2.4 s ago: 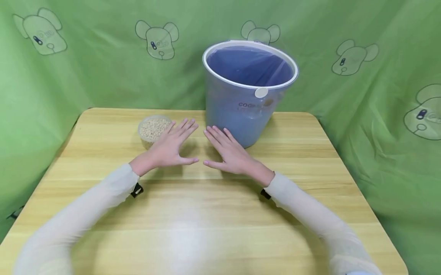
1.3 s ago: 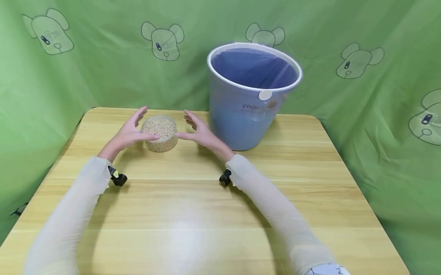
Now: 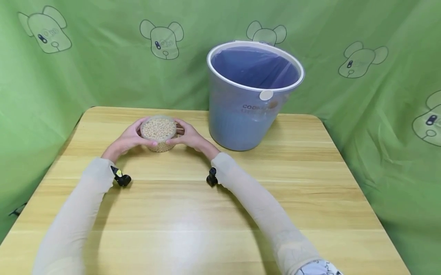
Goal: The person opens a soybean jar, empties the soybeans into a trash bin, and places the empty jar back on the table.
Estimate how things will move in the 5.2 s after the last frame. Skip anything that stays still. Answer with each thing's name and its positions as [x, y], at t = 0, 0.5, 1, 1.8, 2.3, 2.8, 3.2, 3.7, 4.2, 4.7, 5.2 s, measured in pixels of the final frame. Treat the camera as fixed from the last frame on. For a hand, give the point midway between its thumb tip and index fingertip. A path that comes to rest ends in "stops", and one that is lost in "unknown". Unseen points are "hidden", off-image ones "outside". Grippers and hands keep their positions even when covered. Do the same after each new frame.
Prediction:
clear plastic jar: [158, 134] [171, 131] [182, 108] [181, 102] [186, 103] [188, 108] [187, 115] [188, 107] stops
round translucent jar lid: [158, 128] [170, 124] [182, 101] [181, 96] [187, 99] [186, 103] [185, 107] [186, 101] [188, 102] stops
soybeans: [158, 131] [171, 127] [182, 103] [180, 97] [186, 100] [187, 105] [186, 109] [187, 104] [189, 104] stops
left hand: [165, 130] [177, 126] [189, 104] [191, 104] [198, 106] [200, 111] [200, 115] [200, 110] [202, 111] [201, 111] [203, 107]
right hand: [181, 130] [192, 127] [207, 105] [207, 103] [206, 102] [201, 105] [200, 111] [203, 104] [206, 106] [202, 107] [204, 103]

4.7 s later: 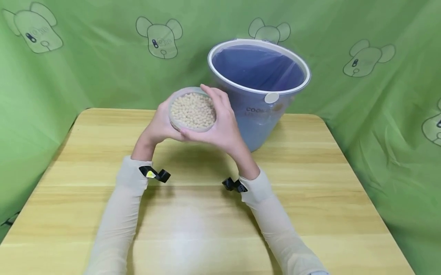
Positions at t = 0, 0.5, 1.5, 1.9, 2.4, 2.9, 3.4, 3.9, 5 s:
clear plastic jar: [192, 113] [193, 110] [194, 122] [193, 111] [193, 119] [190, 117] [181, 108] [172, 100] [171, 99]
round translucent jar lid: [193, 109] [194, 107] [195, 117] [194, 107] [192, 114] [192, 111] [195, 107] [203, 124] [208, 160]
soybeans: [193, 112] [193, 108] [195, 119] [195, 108] [193, 116] [191, 114] [181, 104] [172, 97] [171, 95]
left hand: [202, 114] [205, 109] [204, 119] [204, 110] [202, 118] [200, 115] [192, 105] [182, 97] [181, 97]
right hand: [203, 110] [206, 106] [205, 117] [205, 106] [203, 113] [205, 111] [204, 112] [212, 129] [217, 162]

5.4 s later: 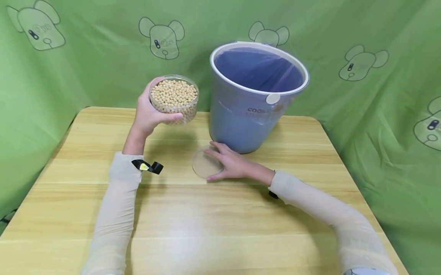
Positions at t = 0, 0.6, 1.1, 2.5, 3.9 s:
clear plastic jar: [174, 99] [178, 102] [175, 102] [175, 91] [210, 40]
soybeans: [174, 95] [178, 99] [176, 98] [175, 87] [212, 40]
left hand: [185, 97] [189, 100] [186, 99] [187, 89] [224, 32]
right hand: [217, 165] [217, 165] [216, 148] [272, 94] [272, 95]

